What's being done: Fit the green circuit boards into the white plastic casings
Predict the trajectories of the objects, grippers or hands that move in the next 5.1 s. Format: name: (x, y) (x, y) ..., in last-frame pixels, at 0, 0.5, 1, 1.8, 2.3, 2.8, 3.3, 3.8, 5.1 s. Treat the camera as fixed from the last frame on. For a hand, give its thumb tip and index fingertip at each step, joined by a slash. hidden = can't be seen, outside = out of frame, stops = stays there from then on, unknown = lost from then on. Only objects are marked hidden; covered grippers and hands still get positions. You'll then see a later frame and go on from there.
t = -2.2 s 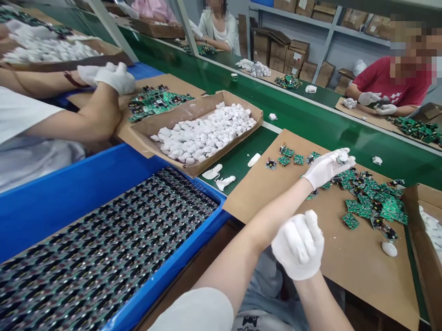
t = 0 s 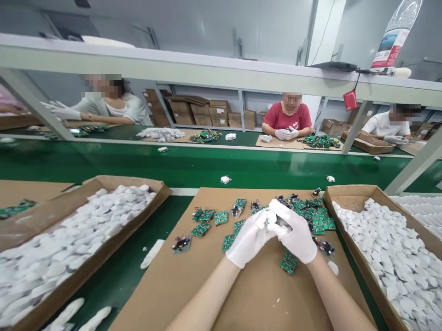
white plastic casing with circuit board: (271, 217) (266, 223) (269, 222) (270, 225) (270, 224) (268, 227) (274, 222) (275, 225) (261, 208)
left hand: (269, 212)/(269, 223) (275, 221)/(263, 230) (268, 215)/(267, 230) (271, 217)/(276, 227) (271, 216)/(271, 232) (271, 217)/(270, 231) (273, 215)/(276, 220) (278, 216)/(279, 222) (261, 202)/(261, 215)
right hand: (270, 224)/(268, 203) (269, 229)/(262, 209) (270, 230)/(271, 206) (274, 226)/(272, 206) (268, 236)/(268, 211) (272, 234)/(269, 210) (275, 220)/(275, 199) (275, 229)/(267, 210) (299, 212)/(291, 195)

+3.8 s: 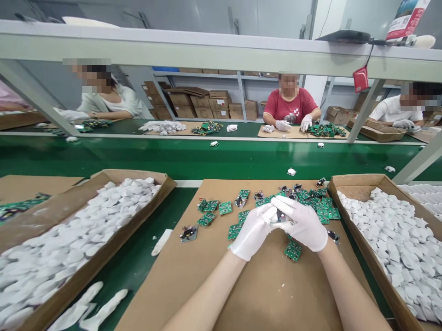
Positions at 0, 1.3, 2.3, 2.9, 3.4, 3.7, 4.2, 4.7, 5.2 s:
white plastic casing with circuit board: (278, 215) (264, 199) (273, 210) (271, 212) (275, 214) (274, 216) (273, 217) (278, 212) (275, 215)
left hand: (281, 207)/(282, 212) (263, 192)/(264, 205) (276, 203)/(274, 218) (276, 206)/(278, 216) (268, 208)/(278, 211) (282, 217)/(282, 213) (285, 220)/(279, 220) (268, 206)/(269, 223) (283, 212)/(268, 224)
right hand: (279, 219)/(270, 201) (303, 203)/(294, 185) (286, 207)/(278, 197) (274, 228)/(274, 195) (279, 221)/(285, 187) (276, 223)/(273, 197) (275, 225)/(270, 200) (278, 223)/(282, 193) (276, 223)/(281, 192)

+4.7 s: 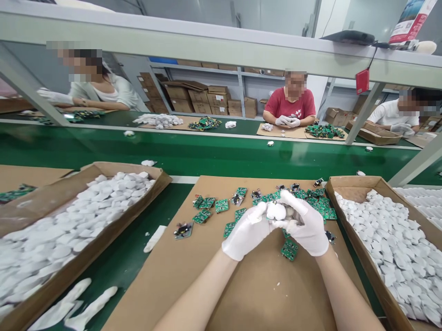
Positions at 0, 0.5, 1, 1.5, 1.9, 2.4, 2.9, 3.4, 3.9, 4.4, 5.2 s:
left hand: (267, 205)/(267, 222) (281, 212)/(266, 223) (280, 216)/(268, 227) (263, 209)/(265, 228) (269, 213)/(260, 227) (268, 210)/(266, 227) (268, 203)/(268, 218) (269, 204)/(273, 213) (268, 204)/(270, 220) (271, 208)/(276, 198) (261, 203)/(270, 221)
right hand: (275, 222)/(281, 193) (274, 222)/(279, 192) (273, 227)/(280, 202) (270, 224)/(276, 203) (280, 222)/(277, 214) (278, 222)/(277, 213) (272, 224)/(270, 202) (274, 220)/(266, 206) (274, 220)/(270, 197) (276, 218)/(277, 196) (272, 225)/(278, 191)

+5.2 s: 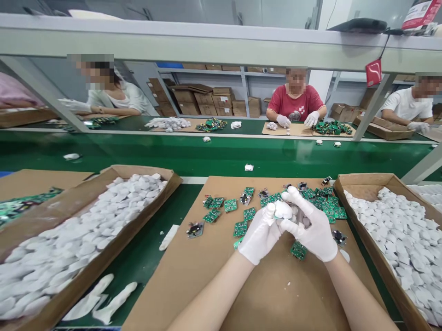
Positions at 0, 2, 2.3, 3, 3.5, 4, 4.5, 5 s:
white plastic casing with circuit board: (282, 211) (278, 169) stops
green circuit board: hidden (278, 199) (272, 195) (272, 201) (278, 203) (277, 207) (279, 206) (280, 211)
white plastic casing: hidden hidden hidden (300, 193) (294, 201) (284, 204) stops
left hand: (270, 202)/(278, 220) (281, 203)/(280, 192) (277, 200)/(275, 189) (272, 193)/(275, 193) (276, 199)/(278, 195) (276, 201)/(277, 197) (277, 201)/(280, 193) (280, 203)/(283, 195)
right hand: (281, 224)/(287, 190) (349, 194)/(353, 192) (353, 197)/(357, 195) (298, 186)/(295, 181) (292, 196)/(286, 191) (286, 206)/(280, 202) stops

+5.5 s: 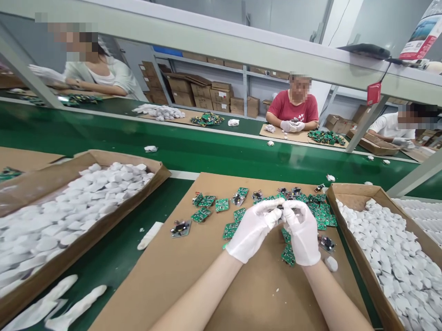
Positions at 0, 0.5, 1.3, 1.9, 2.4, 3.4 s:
green circuit board: (280, 211) (282, 215) (280, 217) (279, 206) (280, 213) (281, 226)
white plastic casing: (284, 212) (285, 214) (282, 213) (277, 212) (273, 216) (279, 219)
left hand: (284, 209)/(283, 202) (285, 210)/(282, 206) (285, 207)/(283, 206) (275, 207)/(281, 201) (280, 208)/(282, 202) (285, 214)/(285, 210)
right hand: (284, 207)/(284, 209) (289, 204)/(281, 208) (289, 207)/(280, 209) (281, 222)/(286, 196) (277, 225)/(279, 201) (288, 213)/(278, 204)

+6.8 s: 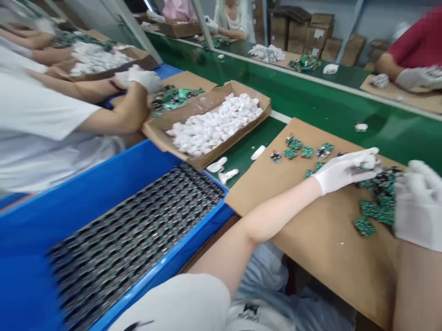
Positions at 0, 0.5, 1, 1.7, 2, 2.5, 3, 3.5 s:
green circuit board: (365, 165) (390, 178) hidden hidden hidden hidden hidden hidden
white plastic casing: (369, 161) (381, 175) (386, 175) (384, 177) (397, 181) (380, 183) (384, 184) (399, 184)
left hand: (363, 162)/(375, 152) (381, 167)/(388, 165) (396, 173)/(392, 172) (389, 168)/(395, 166) (389, 162)/(401, 170) (376, 184)/(367, 186) (385, 194)/(374, 188) (410, 179)/(385, 191)
right hand: (406, 171)/(415, 164) (406, 185)/(417, 171) (400, 191)/(410, 177) (385, 197)/outside (391, 186)/outside (382, 188)/(433, 159) (385, 191)/outside (384, 193)/(414, 167)

